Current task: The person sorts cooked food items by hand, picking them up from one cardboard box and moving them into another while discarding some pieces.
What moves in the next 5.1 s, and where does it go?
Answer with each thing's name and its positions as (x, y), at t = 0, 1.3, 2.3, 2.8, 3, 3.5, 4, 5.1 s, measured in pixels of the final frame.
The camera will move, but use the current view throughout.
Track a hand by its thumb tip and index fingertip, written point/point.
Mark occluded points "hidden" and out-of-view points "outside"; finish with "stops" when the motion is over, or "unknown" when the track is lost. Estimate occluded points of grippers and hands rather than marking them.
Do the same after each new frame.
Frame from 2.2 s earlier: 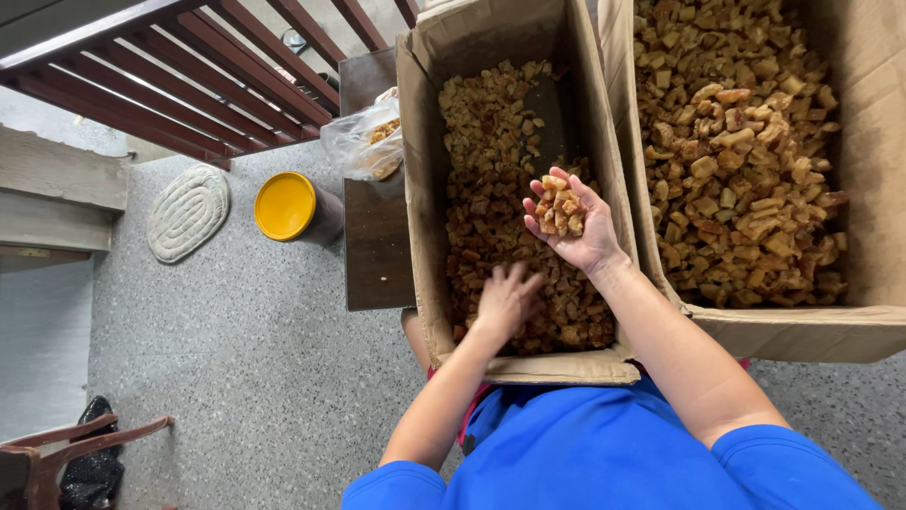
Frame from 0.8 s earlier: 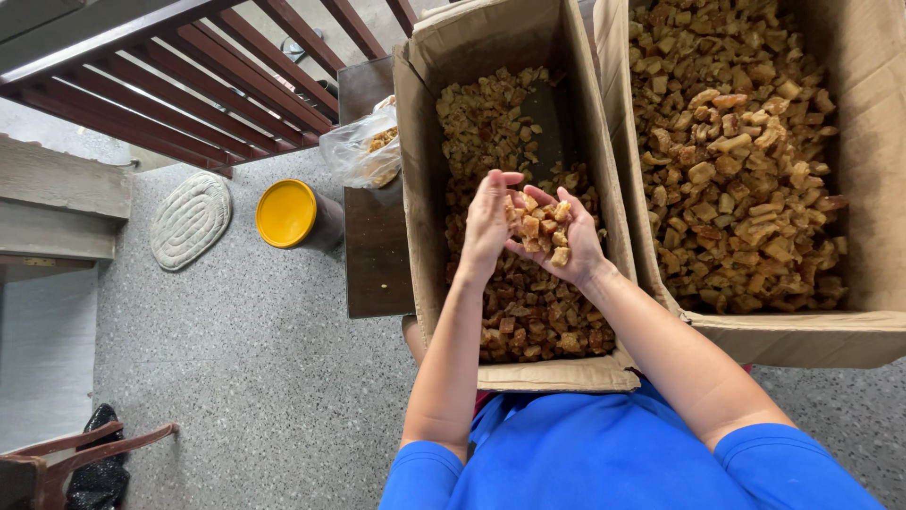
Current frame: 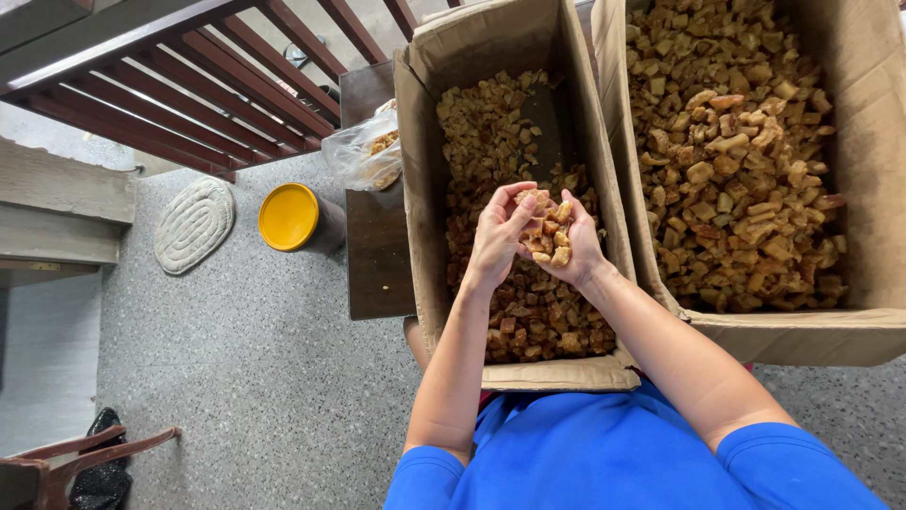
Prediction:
handful of fried golden food pieces: (546, 229) (549, 234) (555, 218) (642, 165) (714, 87) hidden hidden hidden
left hand: (528, 197)/(536, 186) (539, 226)/(542, 198) (520, 215)/(505, 187) (472, 246)/(468, 237) (472, 245)/(468, 236) (480, 194)/(450, 174) (519, 204)/(505, 176) (519, 223)/(514, 205)
right hand: (567, 188)/(529, 195) (568, 186)/(527, 196) (581, 184)/(553, 181) (680, 117)/(645, 130) (790, 17)/(719, 34) (547, 194)/(546, 184) (563, 192)/(563, 194) (561, 201)/(532, 208)

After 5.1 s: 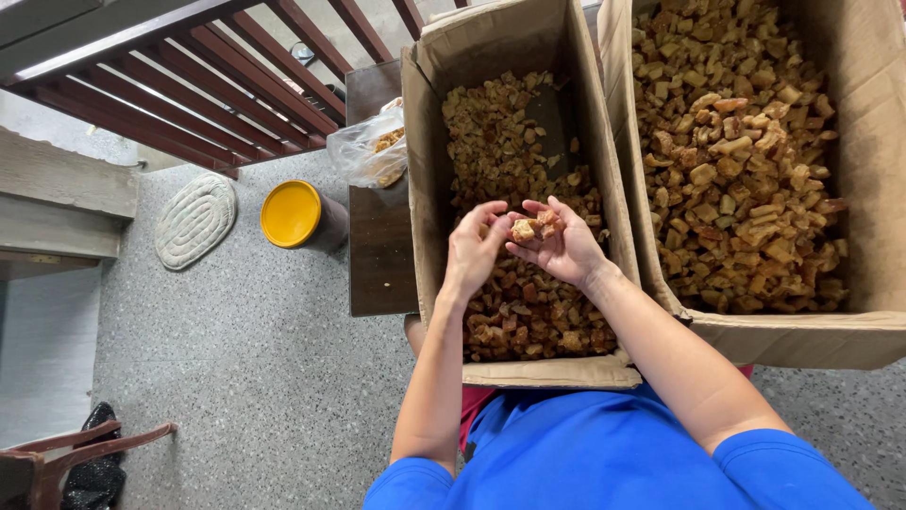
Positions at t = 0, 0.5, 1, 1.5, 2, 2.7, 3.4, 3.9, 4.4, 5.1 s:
handful of fried golden food pieces: (535, 227) (521, 229) (510, 223) (515, 222) (539, 229) (575, 209) (552, 214) stops
left hand: (511, 219)/(507, 201) (512, 235)/(510, 210) (493, 218)/(509, 218) (500, 220)/(517, 213) (519, 209)/(532, 198) (509, 215)/(498, 202) (468, 227)/(475, 223) (541, 177)/(559, 174) (476, 199)/(465, 185) (490, 233)/(488, 219)
right hand: (554, 199)/(525, 206) (534, 207)/(515, 214) (527, 217)/(512, 215) (523, 223)/(514, 217) (566, 185)/(522, 204) (594, 171)/(570, 179) (589, 174)/(548, 177) (582, 177)/(536, 182) (576, 180)/(546, 177) (593, 179)/(548, 177)

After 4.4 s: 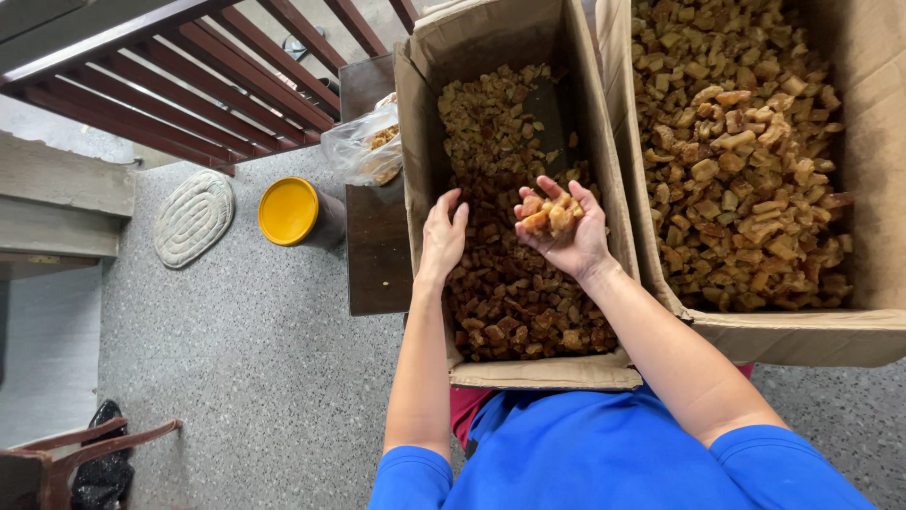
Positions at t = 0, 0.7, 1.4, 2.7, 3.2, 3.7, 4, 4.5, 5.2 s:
handful of fried golden food pieces: (551, 215) (552, 216) (548, 228) (655, 177) (690, 7) hidden hidden hidden hidden
left hand: (471, 202)/(459, 187) (486, 235)/(484, 221) (540, 184)/(543, 164) (476, 243)/(472, 232) (465, 244)/(459, 233) (547, 231)/(518, 194) (600, 250)/(588, 201) (609, 251)/(594, 216) (582, 309)/(586, 278)
right hand: (572, 181)/(542, 179) (589, 181)/(543, 178) (570, 184)/(529, 186) (713, 139)/(661, 143) outside (585, 160)/(569, 160) (596, 164)/(572, 172) (586, 163)/(569, 172) (582, 168)/(572, 174)

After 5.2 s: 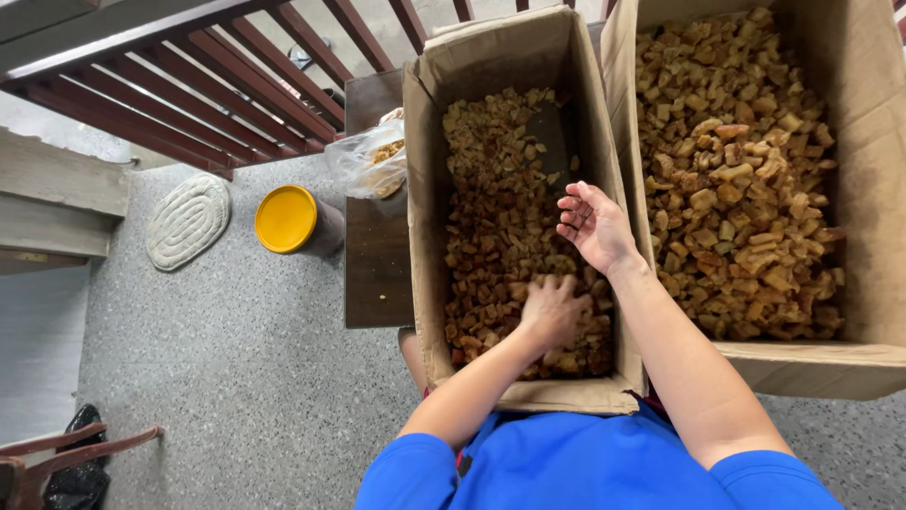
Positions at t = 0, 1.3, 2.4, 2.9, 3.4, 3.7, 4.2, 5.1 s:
handful of fried golden food pieces: hidden (549, 235) (530, 246) (536, 249) (533, 246) (533, 246) (537, 249) (542, 244)
left hand: (578, 323)/(583, 293) (513, 282)/(485, 248) (510, 225)/(512, 199) (528, 207)/(532, 210) (508, 202)/(518, 187) (505, 231)/(498, 216) (516, 235)/(523, 215) (464, 215)/(463, 219)
right hand: (583, 185)/(573, 191) (564, 202)/(543, 207) (553, 207)/(513, 210) (561, 205)/(514, 208) (558, 203)/(517, 208) (557, 205)/(517, 204) (558, 203)/(512, 204) (573, 200)/(535, 205)

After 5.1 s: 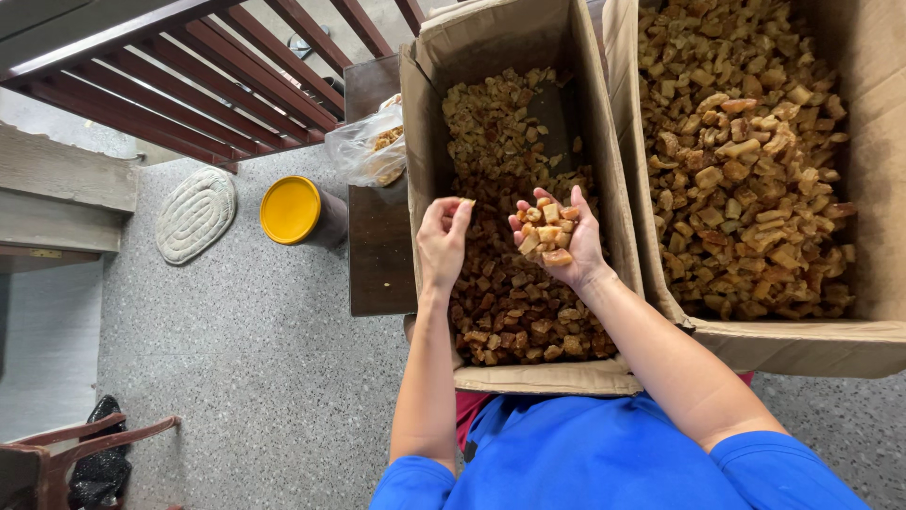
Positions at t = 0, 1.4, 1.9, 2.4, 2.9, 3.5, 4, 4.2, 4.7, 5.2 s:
handful of fried golden food pieces: hidden hidden (509, 228) (544, 227) (550, 229) (569, 214) (560, 226) (549, 233) (540, 239) (540, 236)
left hand: (467, 204)/(466, 208) (529, 286)/(505, 257) (488, 206)/(512, 202) (536, 207)/(557, 198) (517, 330)/(482, 284) (534, 273)/(525, 259) (503, 217)/(517, 211) (529, 218)/(533, 203) (529, 218)/(539, 178) (527, 216)/(522, 178)
right hand: (577, 185)/(539, 192) (547, 201)/(543, 203) (568, 193)/(550, 198) (563, 193)/(530, 204) (566, 188)/(536, 190) (593, 174)/(559, 173) (578, 184)/(542, 186) (569, 188)/(529, 196) (561, 190)/(523, 199) (549, 199)/(519, 209)

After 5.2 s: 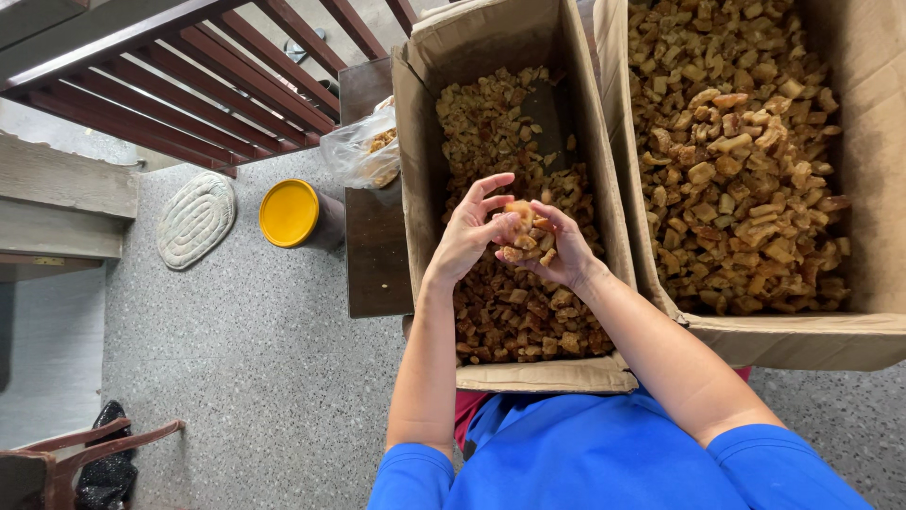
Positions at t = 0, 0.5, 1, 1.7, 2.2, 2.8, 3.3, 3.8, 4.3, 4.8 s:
handful of fried golden food pieces: (529, 237) (552, 229) (749, 80) hidden hidden hidden hidden hidden hidden hidden
small bunch of fried food pieces: hidden (463, 237) (493, 235) (504, 236) (489, 238) (525, 245) (538, 240) (520, 241) (565, 216) (536, 234)
left hand: (515, 217)/(510, 179) (449, 214)/(472, 207) (468, 218)/(493, 205) (490, 227)/(508, 218) (460, 220)/(477, 227) (474, 213)/(490, 197) (523, 240)/(520, 216) (497, 221)/(493, 214) (528, 303)/(533, 292) (511, 265)/(501, 225)
right hand: (538, 199)/(508, 210) (563, 182)/(539, 194) outside/(807, 10) (508, 233)/(503, 219) (523, 220)/(515, 208) (533, 205)/(501, 215) (538, 203)/(500, 216) (552, 194)/(501, 209) (584, 180)/(564, 194) (548, 194)/(525, 206)

